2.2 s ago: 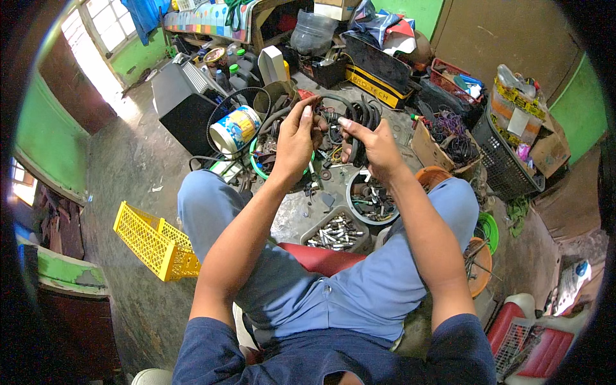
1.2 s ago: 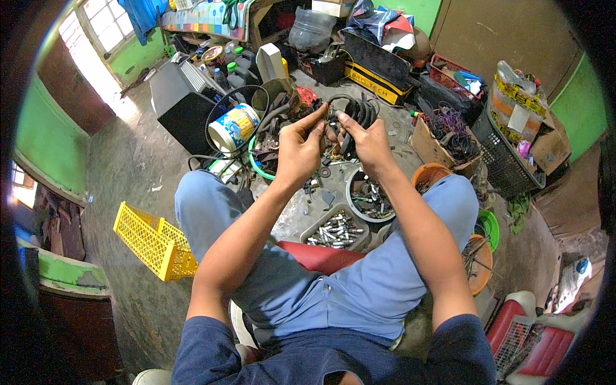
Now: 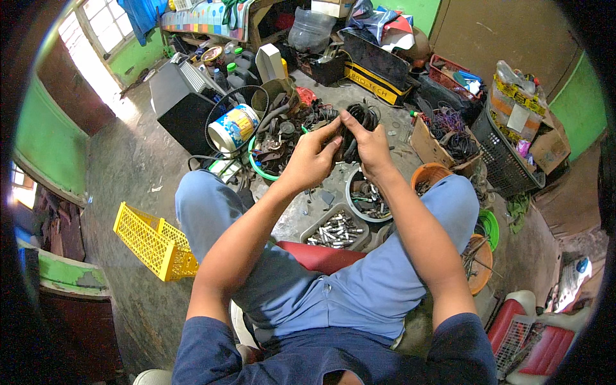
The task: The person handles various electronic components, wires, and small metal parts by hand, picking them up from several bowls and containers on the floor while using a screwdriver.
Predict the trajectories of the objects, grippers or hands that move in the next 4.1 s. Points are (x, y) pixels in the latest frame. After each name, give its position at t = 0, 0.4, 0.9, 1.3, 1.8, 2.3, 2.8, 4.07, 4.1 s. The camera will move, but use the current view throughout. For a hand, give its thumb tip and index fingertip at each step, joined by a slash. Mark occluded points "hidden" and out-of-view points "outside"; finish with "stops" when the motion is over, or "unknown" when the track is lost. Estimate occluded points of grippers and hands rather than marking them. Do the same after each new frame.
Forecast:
coiled black cable: (357, 123) (354, 122) (367, 112) (376, 109) (359, 121) (341, 129) (339, 126) (329, 139) (329, 139)
left hand: (339, 140)/(340, 117) (341, 139)/(330, 107) (329, 114)/(328, 113) (334, 122)/(346, 135) (350, 159)/(340, 130) (342, 166)/(340, 141) (332, 163)/(332, 140) (315, 112)/(335, 116) (315, 113)/(334, 116)
right hand: (343, 114)/(340, 123) (336, 118)/(334, 121) (356, 98)/(354, 103) (363, 90)/(358, 108) (354, 106)/(343, 112) (346, 125)/(325, 111) (333, 122)/(346, 91) (333, 127)/(329, 116) (332, 128)/(329, 116)

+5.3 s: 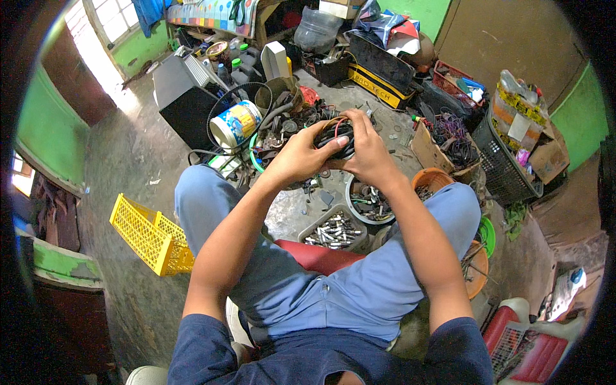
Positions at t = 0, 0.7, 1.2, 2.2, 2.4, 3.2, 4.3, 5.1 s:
coiled black cable: (336, 138) (332, 153) (336, 144) (341, 148) (334, 155) (342, 138) (459, 151) (454, 164)
left hand: (346, 141)/(341, 125) (333, 137)/(319, 137) (347, 138)/(336, 126) (340, 120)/(328, 135) (331, 125)/(318, 139) (335, 114)/(322, 128) (452, 148)/(450, 144) (447, 164)/(450, 153)
right hand: (331, 160)/(346, 111) (339, 164)/(333, 133) (336, 156)/(341, 136) (341, 159)/(347, 144) (339, 163)/(338, 149) (352, 142)/(347, 123) (461, 164)/(466, 153) (455, 175)/(459, 167)

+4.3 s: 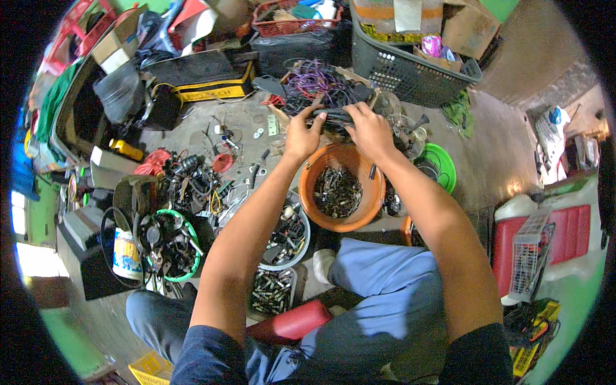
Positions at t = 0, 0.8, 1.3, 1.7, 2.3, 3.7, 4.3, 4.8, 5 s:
coiled black cable: (333, 119) (341, 131) (330, 132) (330, 132) (330, 132) hidden hidden hidden hidden
left hand: (324, 115)/(320, 108) (334, 133)/(329, 115) (262, 186)/(250, 168) (204, 238)/(201, 232) (232, 278)/(230, 276) (249, 284)/(229, 274) (238, 286)/(228, 278) stops
right hand: (348, 127)/(348, 109) (353, 138)/(353, 122) (317, 139)/(307, 109) (265, 192)/(245, 175) (243, 257)/(241, 251) (226, 253)/(221, 228) (223, 270)/(215, 241) (227, 268)/(225, 256) (232, 263)/(226, 255)

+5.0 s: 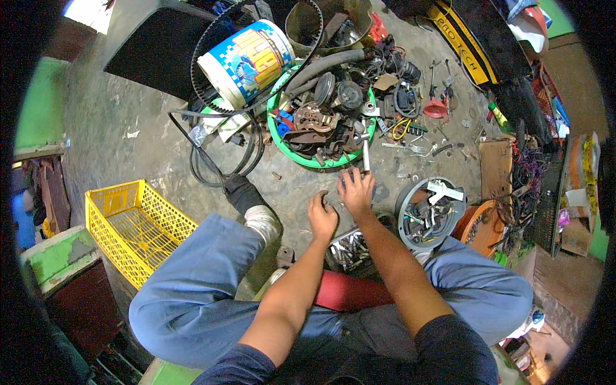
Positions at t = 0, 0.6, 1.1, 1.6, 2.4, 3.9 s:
handful of small metal parts: (324, 201) (325, 202) (335, 201) (338, 197) (315, 196) (321, 193)
left hand: (326, 208)/(326, 193) (326, 206)/(327, 195) (328, 193)/(334, 187) (324, 180)/(339, 175) (304, 190)/(313, 183) (308, 190)/(316, 181)
right hand: (340, 182)/(344, 171) (346, 189)/(347, 179) (372, 175)/(364, 177) (346, 193)/(342, 184) (361, 177)/(364, 154) (361, 186)/(360, 179)

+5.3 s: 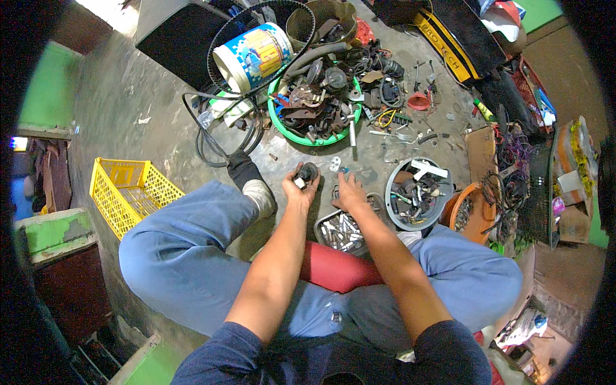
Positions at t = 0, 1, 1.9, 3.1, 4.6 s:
handful of small metal parts: (305, 175) (317, 177) (297, 174) (377, 171) (442, 208)
flat dark gray plate: hidden (326, 170) (304, 170) (391, 176) (457, 221)
small gray metal bits: hidden hidden (345, 185) (455, 167) (505, 234)
left hand: (294, 172)/(301, 162) (309, 169)/(319, 162) (288, 170)/(297, 161) (372, 161)/(385, 157) (442, 194)/(460, 197)
right hand: (339, 199)/(340, 175) (329, 179)/(330, 163) (343, 191)/(346, 185) (459, 163)/(457, 158) (507, 230)/(507, 225)

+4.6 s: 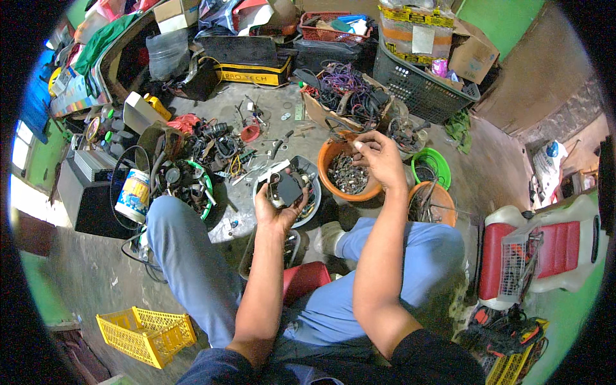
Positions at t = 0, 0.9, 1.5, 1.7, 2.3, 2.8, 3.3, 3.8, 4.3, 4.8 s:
handful of small metal parts: (280, 190) (260, 205) (191, 244) (188, 250) (190, 256) stops
flat dark gray plate: (289, 188) (270, 201) (195, 236) (194, 244) stops
small gray metal bits: (360, 147) (296, 151) (233, 205) (236, 225) (234, 229) (239, 235) (243, 233) (245, 243) stops
left hand: (269, 182)/(286, 169) (249, 199)/(258, 183) (182, 245)/(182, 229) (181, 252)/(179, 237) (184, 259)/(181, 244) unknown
right hand: (355, 144)/(355, 140) (290, 144)/(289, 141) (229, 215)/(230, 206) (241, 240)/(234, 220) (240, 250)/(226, 229) (243, 244)/(235, 238) (245, 234)/(239, 228) (247, 245)/(241, 240) (249, 247)/(243, 238) (249, 247)/(247, 240)

